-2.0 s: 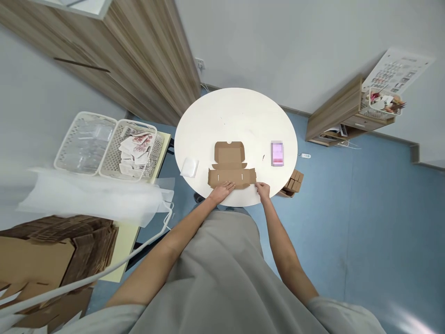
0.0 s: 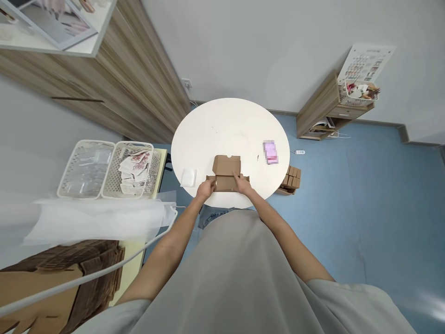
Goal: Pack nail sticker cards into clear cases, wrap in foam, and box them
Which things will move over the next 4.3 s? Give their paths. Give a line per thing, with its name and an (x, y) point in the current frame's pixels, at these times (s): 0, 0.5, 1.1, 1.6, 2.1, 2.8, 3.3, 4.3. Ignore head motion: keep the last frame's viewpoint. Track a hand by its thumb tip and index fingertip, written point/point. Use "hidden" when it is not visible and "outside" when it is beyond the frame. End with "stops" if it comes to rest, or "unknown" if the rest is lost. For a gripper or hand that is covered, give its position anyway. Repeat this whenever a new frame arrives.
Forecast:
white foam-wrapped packet: (188, 177) (188, 177) (188, 177) (188, 177) (188, 177) (188, 177) (190, 178) (229, 186)
left hand: (213, 188)/(215, 182) (215, 187)/(211, 185) (216, 188)/(215, 188) (217, 187)/(216, 187) (216, 187)/(216, 187) (218, 187)/(218, 189) (192, 182)/(182, 180) (224, 186)/(225, 178)
right hand: (231, 190)/(233, 172) (231, 192)/(232, 172) (231, 193)/(232, 172) (250, 186)/(251, 187) (237, 183)/(240, 184) (243, 186)/(244, 187) (245, 188)/(246, 193) (236, 186)/(237, 187)

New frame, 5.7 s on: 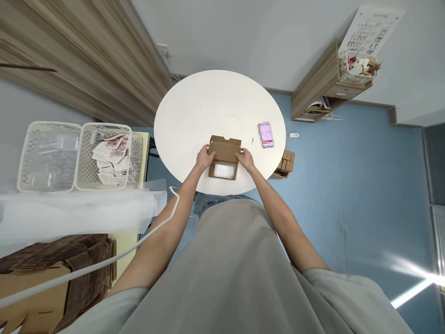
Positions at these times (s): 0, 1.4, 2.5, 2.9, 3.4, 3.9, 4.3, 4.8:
brown cardboard mailer box: (224, 158) (228, 168) (228, 163) (230, 165) (233, 167) (231, 164) (232, 166) (233, 173)
left hand: (214, 152)/(212, 144) (218, 180)/(219, 171) (217, 174)/(218, 168) (219, 172)/(219, 170) (221, 168)/(219, 164) (220, 163)/(218, 161) (220, 164)/(217, 162) (223, 179)/(220, 173)
right hand: (236, 153)/(238, 148) (237, 181)/(240, 176) (242, 172)/(242, 167) (244, 167)/(241, 166) (245, 162)/(242, 160) (245, 157)/(241, 157) (244, 159)/(240, 158) (244, 174)/(243, 170)

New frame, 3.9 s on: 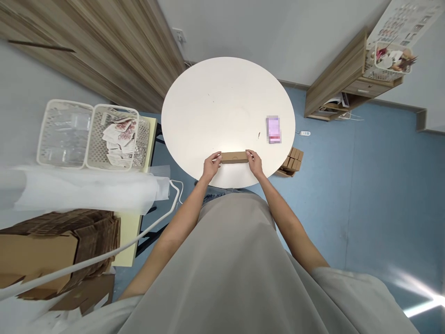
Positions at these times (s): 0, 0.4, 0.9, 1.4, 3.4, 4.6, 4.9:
brown cardboard mailer box: (234, 157) (234, 159) (235, 165) (241, 190) (304, 151) (296, 157) (296, 157)
left hand: (222, 155)/(221, 153) (222, 156)/(221, 154) (225, 171)/(222, 165) (233, 196)/(232, 191) (295, 156)/(294, 155) (261, 174)/(262, 174) (214, 184)/(218, 182)
right hand: (248, 151)/(245, 151) (248, 153)/(244, 152) (247, 169)/(246, 165) (253, 195)/(254, 191) (307, 162)/(307, 160) (281, 165)/(279, 163) (235, 176)/(235, 171)

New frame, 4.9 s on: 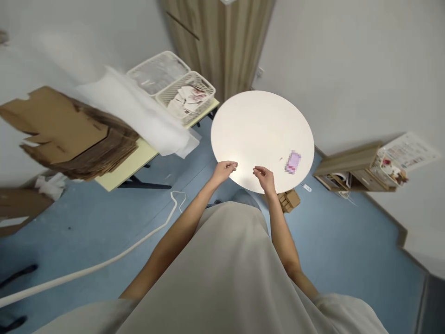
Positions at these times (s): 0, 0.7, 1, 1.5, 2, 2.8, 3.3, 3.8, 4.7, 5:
pink nail sticker card: hidden hidden hidden (194, 92) (183, 82) (161, 95) (159, 86) (158, 81) (152, 88) (148, 87)
left hand: (236, 164)/(238, 166) (173, 111)/(178, 118) (167, 97)/(174, 104) (161, 89)/(168, 95) (160, 84)/(168, 95) (153, 93)/(171, 99) (161, 94)/(166, 87) (154, 86)/(163, 88) (151, 94)/(155, 90) (137, 84)/(145, 86)
right hand: (254, 169)/(253, 167) (192, 111)/(192, 112) (193, 102)/(193, 104) (195, 98)/(196, 102) (183, 82)/(185, 89) (165, 84)/(176, 97) (159, 74)/(173, 91) (161, 69)/(174, 84) (158, 81)/(169, 92) (159, 82)/(169, 93)

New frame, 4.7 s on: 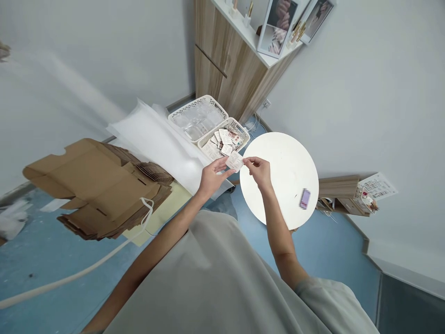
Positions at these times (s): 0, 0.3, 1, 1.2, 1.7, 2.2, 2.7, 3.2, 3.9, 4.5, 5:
pink nail sticker card: (235, 161) (235, 163) (225, 165) (225, 165) (234, 163) (251, 173) (249, 176) (247, 175) (247, 175) (247, 175) hidden
clear hinged plastic case: hidden hidden hidden hidden hidden hidden hidden hidden (213, 122) (228, 142) (252, 172)
left hand: (236, 169)/(229, 157) (229, 163)/(225, 157) (219, 155)/(218, 155) (219, 155)/(219, 154) (232, 163)/(231, 154) (252, 172)/(247, 169) (245, 171)/(244, 166) (228, 152)/(225, 147) (206, 142)/(201, 137) (228, 144)/(222, 136) (258, 179)/(260, 167)
right hand: (243, 158)/(243, 161) (244, 159)/(244, 163) (232, 173)/(232, 172) (230, 174)/(229, 175) (239, 170)/(239, 172) (252, 177)/(252, 178) (253, 179)/(254, 179) (240, 150)/(241, 148) (210, 124)/(214, 116) (227, 145)/(233, 139) (252, 183)/(260, 177)

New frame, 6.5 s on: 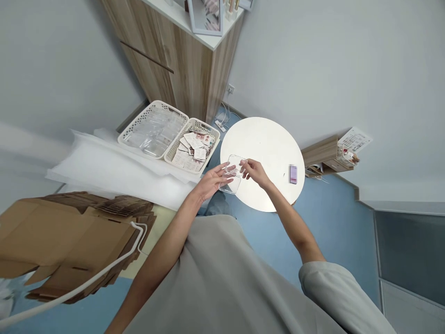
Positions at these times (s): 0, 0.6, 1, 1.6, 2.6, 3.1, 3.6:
pink nail sticker card: hidden (233, 171) (234, 173) (240, 167) (210, 184) stops
clear hinged plastic case: (231, 176) (212, 186) (212, 186) (220, 181) (211, 178) stops
left hand: (229, 178)/(231, 162) (209, 188)/(208, 177) (209, 188)/(207, 176) (214, 177)/(217, 172) (205, 176)/(208, 166) stops
right hand: (241, 159)/(241, 167) (234, 175)/(237, 168) (235, 176)/(239, 172) (243, 168)/(247, 167) (217, 182)/(216, 178) (217, 172)/(217, 170) unknown

